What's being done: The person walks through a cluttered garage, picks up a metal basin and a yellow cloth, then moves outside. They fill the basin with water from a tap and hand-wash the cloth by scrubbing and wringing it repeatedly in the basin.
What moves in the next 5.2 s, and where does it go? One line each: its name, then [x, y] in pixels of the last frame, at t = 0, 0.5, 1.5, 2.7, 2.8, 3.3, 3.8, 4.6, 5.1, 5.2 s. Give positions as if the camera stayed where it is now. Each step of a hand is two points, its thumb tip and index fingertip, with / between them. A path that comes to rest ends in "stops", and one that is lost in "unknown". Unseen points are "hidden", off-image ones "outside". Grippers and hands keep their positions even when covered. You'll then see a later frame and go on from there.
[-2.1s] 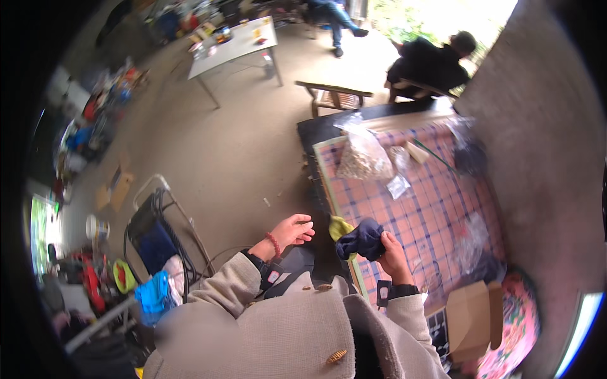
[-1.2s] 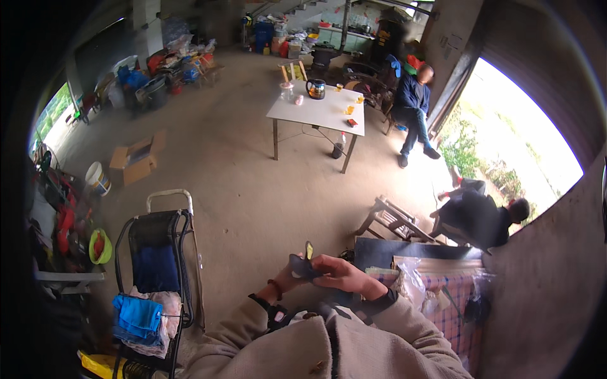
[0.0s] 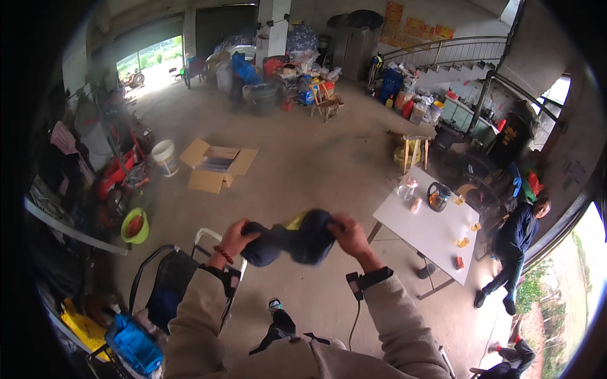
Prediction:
yellow and dark blue cloth: [289, 239] [282, 204] [276, 134] [283, 98] [283, 98] [267, 94] [254, 70] [224, 77] [212, 74] [211, 73]
left hand: [257, 234]/[253, 229] [249, 200]/[248, 197] [256, 134]/[252, 133] [267, 98]/[267, 97] [265, 98]/[265, 97] [252, 95]/[251, 97] [242, 74]/[242, 74] [213, 80]/[212, 81] [203, 75]/[203, 76] [202, 74]/[201, 75]
right hand: [329, 227]/[332, 220] [320, 199]/[319, 195] [288, 121]/[289, 122] [298, 93]/[299, 93] [296, 93]/[296, 93] [281, 88]/[279, 87] [266, 67]/[264, 67] [234, 73]/[234, 73] [224, 71]/[222, 71] [223, 70]/[221, 70]

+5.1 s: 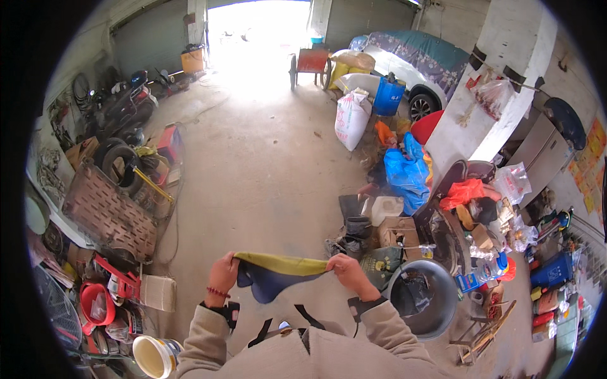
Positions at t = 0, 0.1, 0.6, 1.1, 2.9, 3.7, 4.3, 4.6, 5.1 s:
yellow and dark blue cloth: [281, 271] [280, 247] [289, 152] [250, 102] [291, 82] [280, 83] [266, 68] [262, 53] [263, 49]
left hand: [237, 257]/[236, 257] [239, 230]/[238, 231] [256, 142]/[257, 148] [238, 96]/[252, 94] [291, 82]/[294, 87] [277, 78]/[280, 80] [255, 69]/[256, 70] [253, 60]/[251, 66] [261, 48]/[265, 50]
right hand: [337, 267]/[330, 267] [337, 250]/[331, 249] [331, 158]/[326, 155] [282, 133]/[278, 130] [290, 79]/[290, 81] [283, 82]/[283, 87] [275, 62]/[272, 64] [266, 50]/[264, 53] [265, 47]/[265, 49]

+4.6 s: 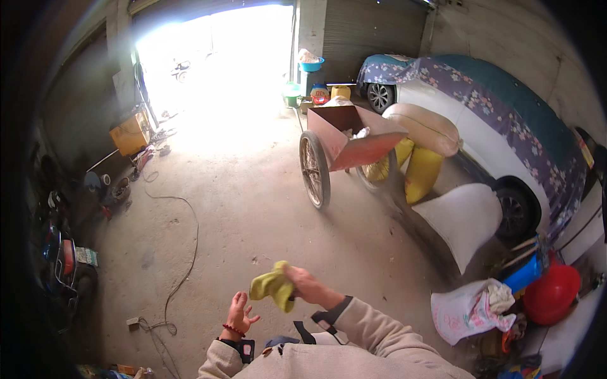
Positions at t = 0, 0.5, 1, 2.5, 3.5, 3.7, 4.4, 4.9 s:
yellow and dark blue cloth: [273, 285] [245, 182] [247, 132] [261, 75] [284, 61] [286, 60] [297, 63] [299, 60]
left hand: [243, 293]/[243, 293] [235, 174]/[250, 178] [245, 128]/[250, 130] [260, 74]/[262, 75] [283, 57]/[285, 60] [284, 57]/[287, 59] [299, 59]/[297, 62] [300, 57]/[301, 58]
right hand: [286, 264]/[278, 274] [248, 172]/[251, 174] [265, 121]/[265, 124] [293, 78]/[292, 80] [303, 67]/[303, 68] [306, 67]/[306, 68] [311, 67]/[311, 68] [311, 65]/[311, 66]

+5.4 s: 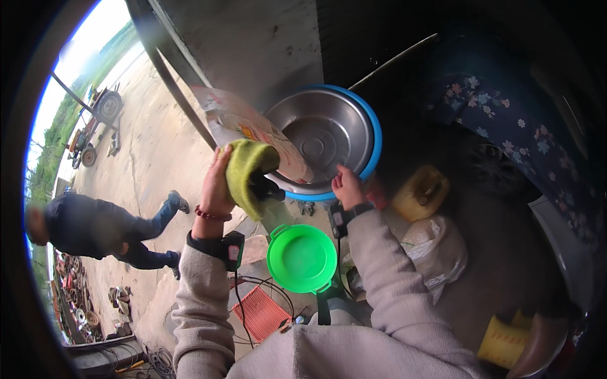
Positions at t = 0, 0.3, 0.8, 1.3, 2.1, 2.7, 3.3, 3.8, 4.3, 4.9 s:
yellow and dark blue cloth: [251, 175] [214, 211] [195, 235] [218, 241] [209, 238] [205, 244] [221, 275] [258, 293] [247, 315] [273, 278]
metal basin: [319, 142] [313, 141] [315, 143] [314, 143] [301, 151] [341, 285] [300, 256] stops
white printed detergent bag: [250, 130] [229, 159] [178, 193] [204, 197] [183, 204] [164, 226] [208, 245] [247, 255] [276, 257] [341, 229]
left hand: [227, 149]/[236, 143] [181, 177]/[195, 167] [162, 208]/[172, 197] [186, 216]/[194, 207] [171, 223]/[181, 215] [165, 243]/[173, 233] [197, 264]/[206, 254] [240, 277]/[245, 271] [237, 294]/[248, 282] [250, 274]/[259, 270]
right hand: [340, 169]/[344, 173] [341, 174]/[341, 178] [339, 170]/[347, 173] [337, 175]/[354, 172] [329, 175]/[321, 170] [385, 343]/[375, 343] [316, 290]/[315, 290] [320, 286]/[320, 280] [335, 273]/[322, 272] [368, 282]/[382, 264]

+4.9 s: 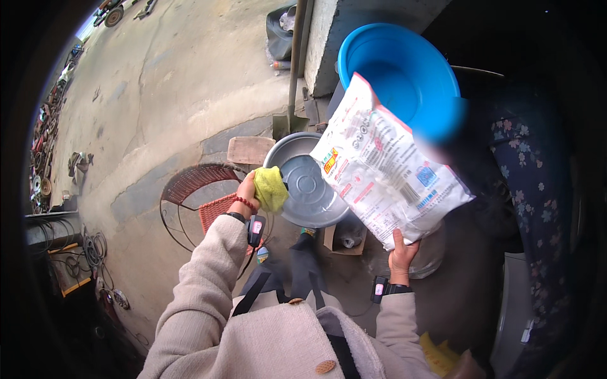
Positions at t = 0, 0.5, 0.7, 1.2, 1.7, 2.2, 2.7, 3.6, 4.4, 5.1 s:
yellow and dark blue cloth: [270, 188] [266, 192] [266, 192] [276, 193] [304, 190] [304, 190] [304, 190] [311, 199] [294, 322] [281, 367]
metal basin: [305, 182] [305, 182] [305, 182] [305, 182] [305, 182] [305, 182] [305, 182] [317, 185] [308, 303] [290, 366]
white printed detergent bag: [389, 166] [381, 164] [385, 163] [387, 176] [424, 141] [434, 54] [394, 54] stops
left hand: [255, 169]/[267, 169] [246, 173]/[260, 174] [246, 172]/[260, 173] [256, 173]/[271, 174] [273, 173]/[273, 178] [249, 176]/[251, 180] [254, 196]/[255, 199] [242, 207]/[249, 210] [229, 318]/[239, 306] [208, 373]/[214, 368]
right hand: [395, 231]/[413, 220] [390, 226]/[406, 215] [394, 229]/[407, 218] [399, 233]/[391, 225] [406, 206]/[392, 195] [427, 108]/[398, 101] [346, 217]/[344, 224] [335, 236]/[338, 235] [328, 369]/[354, 366] [269, 378]/[273, 375]

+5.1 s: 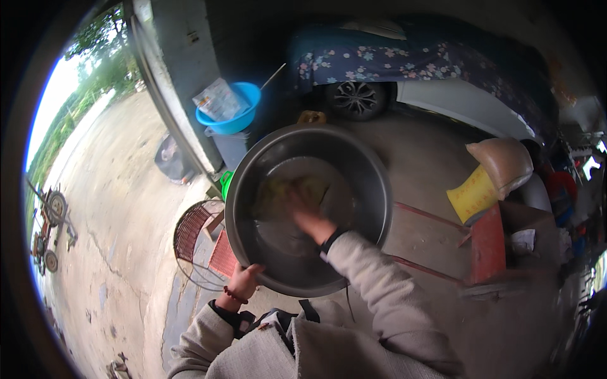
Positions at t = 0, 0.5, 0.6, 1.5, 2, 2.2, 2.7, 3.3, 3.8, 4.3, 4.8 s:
yellow and dark blue cloth: [289, 197] [230, 283] [201, 292] [125, 226] [101, 207] [102, 207] [102, 203] [106, 192] [114, 138] [130, 117] [141, 95]
metal basin: [308, 210] [205, 251] [187, 262] [120, 238] [99, 219] [94, 213] [95, 194] [100, 173] [107, 149] [121, 125] [137, 102]
left hand: [260, 266]/[259, 253] [190, 306]/[191, 295] [175, 314]/[176, 304] [113, 273]/[115, 269] [90, 247]/[93, 245] [84, 239]/[88, 237] [84, 218]/[86, 218] [87, 190]/[90, 191] [93, 163]/[96, 163] [107, 135]/[110, 135] [124, 110]/[127, 111]
right hand: [290, 208]/[281, 193] [223, 286]/[225, 264] [188, 286]/[190, 270] [120, 260]/[117, 258] [98, 226]/[98, 225] [94, 204]/[96, 204] [100, 214]/[95, 207] [102, 190]/[104, 191] [114, 134]/[117, 129] [128, 127]/[128, 122] [141, 112]/[142, 111]

